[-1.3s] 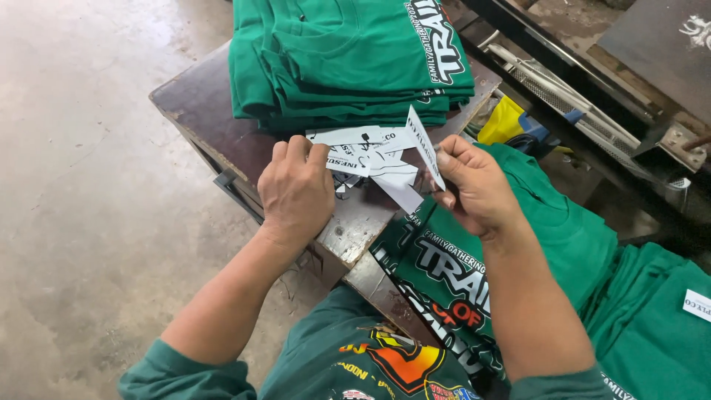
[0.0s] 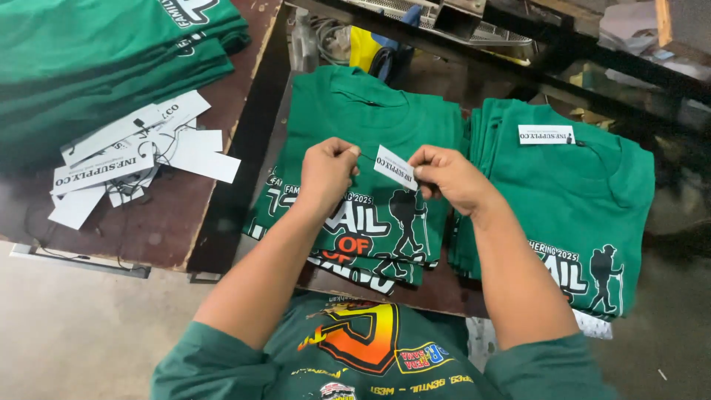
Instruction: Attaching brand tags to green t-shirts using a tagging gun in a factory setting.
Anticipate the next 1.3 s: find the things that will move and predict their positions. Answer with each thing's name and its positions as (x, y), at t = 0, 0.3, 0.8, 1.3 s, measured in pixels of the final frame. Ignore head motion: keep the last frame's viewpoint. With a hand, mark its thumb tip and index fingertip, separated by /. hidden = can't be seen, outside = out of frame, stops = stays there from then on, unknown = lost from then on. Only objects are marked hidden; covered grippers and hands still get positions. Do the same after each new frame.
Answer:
white brand tag with black string: (396, 168) (356, 164) (339, 150) (335, 160)
left hand: (354, 154)/(359, 154) (349, 159)/(362, 150) (377, 164)/(383, 127) (385, 180)/(382, 137)
right hand: (416, 174)/(409, 169) (426, 165)/(420, 145) (379, 189)/(373, 183) (382, 190)/(386, 183)

